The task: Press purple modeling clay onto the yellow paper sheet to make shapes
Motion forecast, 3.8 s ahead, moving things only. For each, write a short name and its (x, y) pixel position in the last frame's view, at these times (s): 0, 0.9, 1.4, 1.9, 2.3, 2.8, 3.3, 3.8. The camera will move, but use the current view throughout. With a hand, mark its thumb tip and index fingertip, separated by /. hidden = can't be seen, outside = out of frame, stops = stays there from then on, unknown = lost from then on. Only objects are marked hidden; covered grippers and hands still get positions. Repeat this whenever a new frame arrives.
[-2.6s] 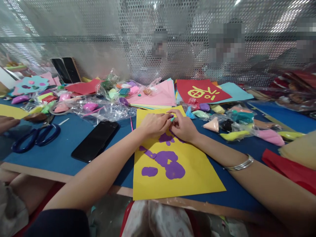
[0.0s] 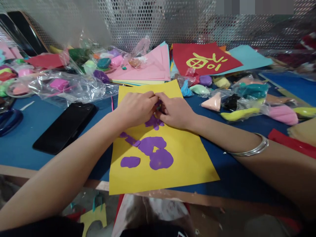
left hand: (155, 105)/(153, 102) (158, 105)/(153, 105) (165, 104)/(162, 101) (163, 106)/(154, 97) (161, 108)/(150, 109) (162, 111)/(151, 109) stops
right hand: (158, 111)/(155, 98) (158, 111)/(155, 98) (162, 107)/(160, 101) (162, 109)/(159, 109) (157, 114)/(159, 114) stops

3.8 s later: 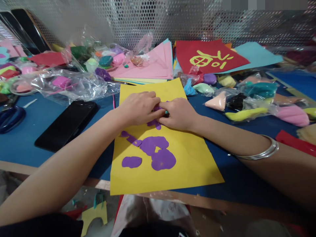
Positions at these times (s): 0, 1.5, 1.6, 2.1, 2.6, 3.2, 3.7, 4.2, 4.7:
small piece of purple clay: (157, 107) (166, 105) (166, 105) (165, 101) (163, 108) (163, 109) hidden hidden hidden
left hand: (164, 110)/(154, 108) (169, 98)/(156, 104) (168, 98)/(156, 105) (169, 107)/(153, 109) (166, 110)/(156, 107) (161, 110)/(155, 111) (168, 105)/(155, 113) (172, 114)/(155, 113) (167, 109)/(158, 111)
right hand: (159, 116)/(159, 113) (173, 77)/(176, 105) (173, 77)/(175, 105) (164, 90)/(174, 110) (154, 113)/(169, 121) (154, 111)/(165, 121) (164, 106)/(168, 125) (162, 109)/(171, 122) (161, 105)/(172, 121)

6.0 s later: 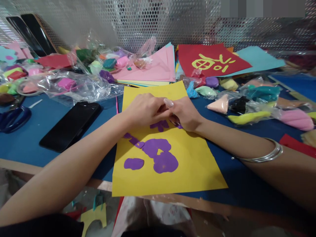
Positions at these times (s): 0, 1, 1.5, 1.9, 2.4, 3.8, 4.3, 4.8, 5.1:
left hand: (172, 111)/(160, 114) (173, 117)/(161, 116) (171, 119)/(160, 117) (172, 118)/(159, 118) (170, 117)/(157, 115) (163, 117)/(157, 115) (163, 118)/(157, 117) stops
right hand: (165, 100)/(174, 122) (163, 101)/(178, 122) (163, 103)/(176, 123) (163, 102)/(178, 122) (159, 106)/(175, 123) (157, 116)/(167, 124) (156, 117)/(162, 125) (155, 118)/(163, 126) (155, 118)/(167, 126)

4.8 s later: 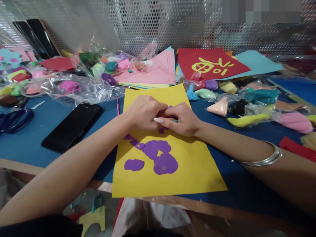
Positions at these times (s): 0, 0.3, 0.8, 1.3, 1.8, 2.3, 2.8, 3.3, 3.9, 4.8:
left hand: (162, 122)/(156, 119) (161, 121)/(156, 118) (159, 118)/(157, 118) (162, 120)/(156, 116) (165, 117)/(160, 116) (168, 120)/(162, 116) (171, 119)/(161, 116) (172, 119)/(161, 118) (171, 124)/(161, 121) (167, 123)/(159, 122)
right hand: (156, 120)/(163, 127) (156, 120)/(167, 127) (156, 118)/(165, 126) (155, 122)/(166, 128) (155, 122)/(163, 128) (154, 127)/(166, 130) (157, 130)/(165, 129) (158, 134)/(158, 123) (157, 141)/(158, 126) (154, 133)/(163, 128)

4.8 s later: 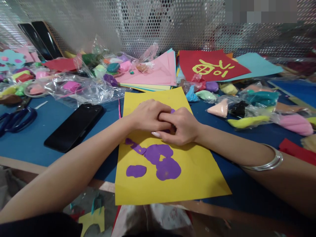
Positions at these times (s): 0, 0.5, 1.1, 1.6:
left hand: (168, 124)/(160, 122) (172, 117)/(165, 120) (169, 123)/(159, 122) (168, 124)/(160, 122)
right hand: (155, 133)/(164, 129) (159, 126)/(161, 121) (157, 130)/(170, 129) (156, 132)/(169, 130)

